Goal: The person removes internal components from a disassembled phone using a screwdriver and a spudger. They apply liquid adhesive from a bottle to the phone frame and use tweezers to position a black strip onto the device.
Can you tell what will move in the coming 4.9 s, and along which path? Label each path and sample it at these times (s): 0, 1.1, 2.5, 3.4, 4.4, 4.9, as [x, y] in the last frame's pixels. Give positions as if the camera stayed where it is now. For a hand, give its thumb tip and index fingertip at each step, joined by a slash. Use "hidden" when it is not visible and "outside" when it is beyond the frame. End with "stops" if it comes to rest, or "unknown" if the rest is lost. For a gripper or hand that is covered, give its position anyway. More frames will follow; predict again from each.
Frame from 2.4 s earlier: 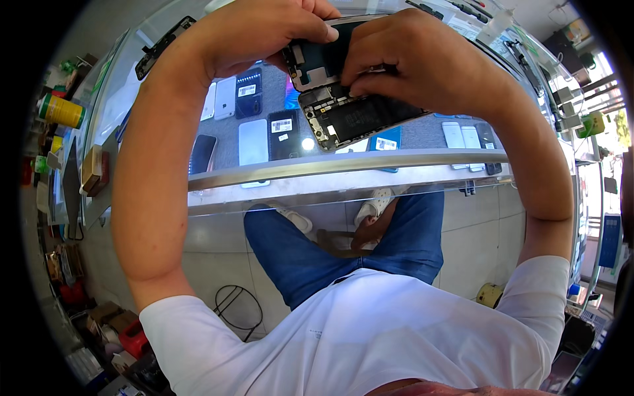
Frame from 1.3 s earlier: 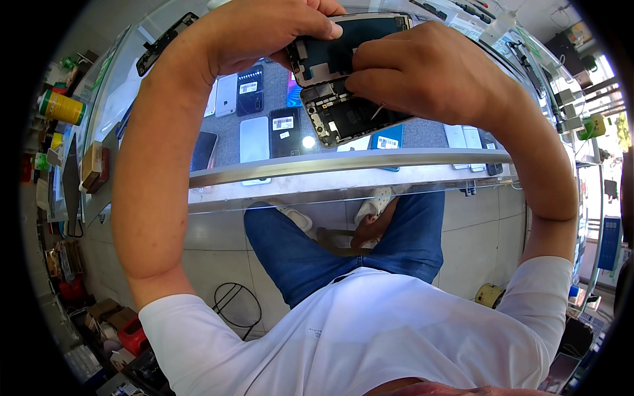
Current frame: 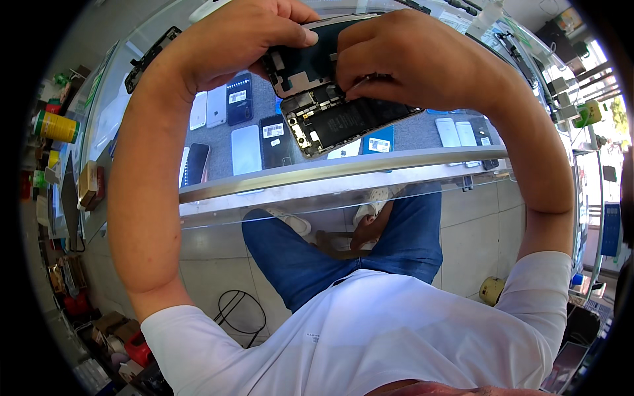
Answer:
black phone display panel: [322, 53] [323, 52] outside outside outside [544, 129]
left hand: [320, 37]/[330, 39] [322, 37]/[329, 37] outside outside outside outside/[294, 4]
right hand: [364, 91]/[369, 82] [368, 81]/[360, 69] outside [365, 16]/outside [476, 17]/outside [546, 151]/[559, 139]

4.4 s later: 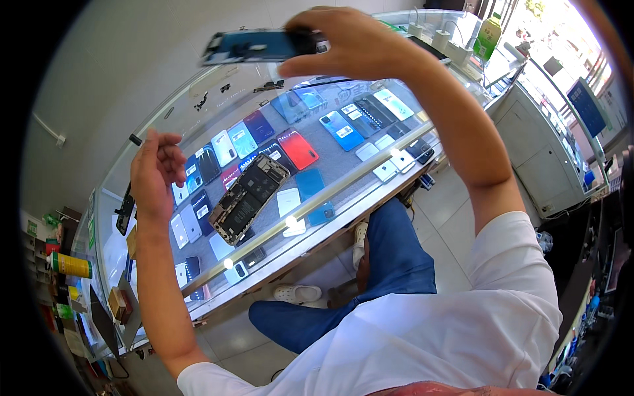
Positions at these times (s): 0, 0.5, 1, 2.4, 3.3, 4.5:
black phone display panel: [263, 47] [438, 95] [420, 83] hidden hidden hidden
gray precision screwdriver: [431, 73] [431, 73] [431, 73] [431, 73] [282, 113] [207, 161]
left hand: [150, 129]/[179, 139] [183, 139]/[191, 147] [197, 144]/[200, 154] [226, 224]/[226, 221] [257, 164]/[246, 138] [200, 185]/[221, 187]
right hand: [286, 82]/[299, 34] [447, 114]/[460, 91] [423, 83]/[428, 72] [279, 162]/[285, 161] [229, 70]/[197, 99] [264, 149]/[265, 150]

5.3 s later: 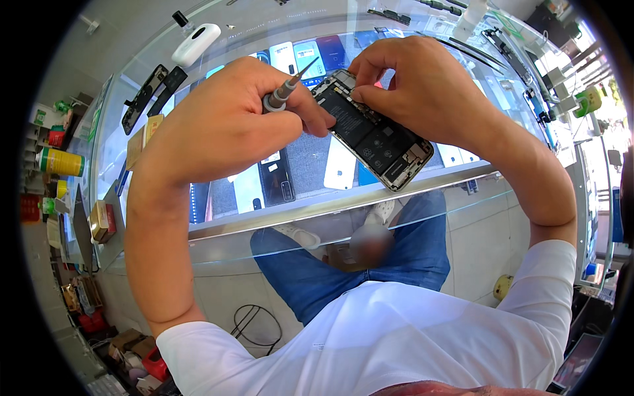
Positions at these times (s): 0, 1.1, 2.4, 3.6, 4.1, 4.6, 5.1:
gray precision screwdriver: [286, 90] [289, 86] [288, 80] [267, 76] [260, 49] [239, 58] [206, 45]
left hand: [273, 121]/[309, 133] [282, 120]/[314, 129] [287, 118]/[315, 130] [270, 114]/[306, 125] [278, 84]/[295, 85] [245, 73]/[236, 77] [215, 39]/[207, 41]
right hand: [368, 89]/[372, 83] [371, 86]/[370, 84] [363, 92]/[365, 84] [387, 88]/[377, 83] [374, 72]/[369, 69] [383, 68]/[383, 65] [392, 52]/[393, 51]

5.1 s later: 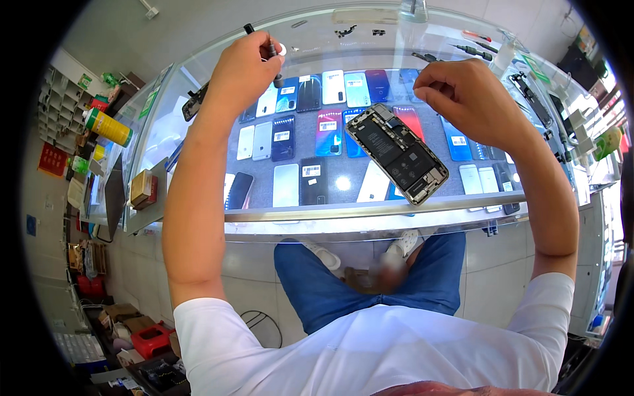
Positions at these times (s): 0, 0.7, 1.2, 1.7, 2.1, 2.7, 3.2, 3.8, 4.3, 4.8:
opened phone body with battery: [396, 153] [396, 153] [396, 153] [394, 145] [401, 123] [387, 105] [384, 97] [388, 99] [396, 103] [402, 102]
translucent squeeze bottle: [505, 52] [505, 52] [505, 52] [501, 47] [476, 38] [459, 51] [432, 81] [413, 78] [413, 79] [430, 81]
left hand: [282, 58]/[275, 58] [267, 54]/[251, 32] [345, 176]/[377, 74] [357, 157]/[397, 82] [365, 145]/[388, 42] [379, 142]/[356, 1] [381, 143]/[355, 2] [393, 150]/outside [398, 149]/[360, 2] [405, 147]/outside
right hand: [425, 93]/[427, 92] [511, 13]/[507, 17] [518, 37]/[520, 23] [500, 51]/[501, 36] [479, 43]/[467, 12] [458, 70]/[449, 14] [441, 89]/[425, 63] [435, 94]/[414, 73] [430, 97]/[406, 74] [428, 86]/[431, 70]

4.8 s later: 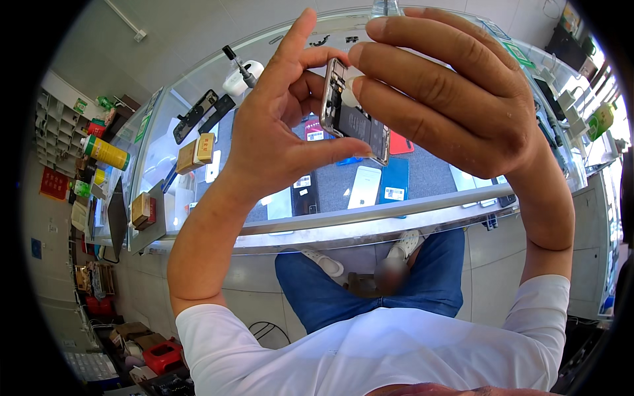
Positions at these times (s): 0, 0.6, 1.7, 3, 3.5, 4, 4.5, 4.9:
opened phone body with battery: [355, 112] [358, 112] [357, 113] [344, 127] [341, 89] [345, 95] [341, 107] [333, 100]
translucent squeeze bottle: [353, 93] [355, 92] [353, 94] [402, 57] [397, 59] [396, 50] [391, 54] [407, 67]
left hand: [369, 154]/[309, 17] [372, 152]/[310, 16] [370, 150]/[313, 18] [322, 157]/[319, 107] [342, 128]/[310, 77] [358, 118]/[327, 88] [316, 75]/[339, 79] [305, 73]/[329, 74]
right hand: [373, 93]/[363, 80] [373, 91]/[364, 77] [375, 92]/[373, 73] [403, 73]/[395, 37] [392, 59]/[378, 40] [389, 43]/[377, 36] [387, 50]/[372, 35] [409, 85]/[393, 46]

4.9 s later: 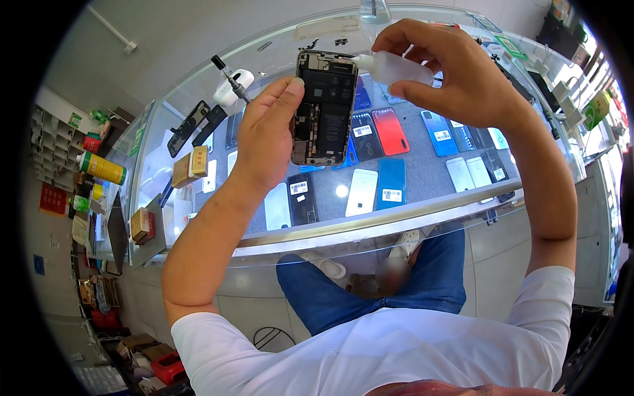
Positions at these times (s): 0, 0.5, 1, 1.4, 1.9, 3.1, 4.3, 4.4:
opened phone body with battery: [324, 108] [323, 107] [326, 108] [337, 109] [342, 106] [345, 107] [320, 120] [318, 123]
translucent squeeze bottle: [398, 70] [397, 76] [393, 79] [395, 80] [396, 73] [387, 71] [463, 17] [460, 16]
left hand: [294, 82]/[319, 81] [293, 81]/[319, 80] [297, 82]/[321, 80] [306, 87]/[328, 79] [310, 87]/[332, 78] [314, 87]/[339, 77] [296, 89]/[321, 92] [298, 89]/[323, 92]
right hand: [401, 89]/[383, 49] [402, 88]/[382, 53] [398, 90]/[379, 58] [397, 89]/[371, 58] [400, 86]/[383, 55] [391, 91]/[374, 53] outside [461, 0]/outside

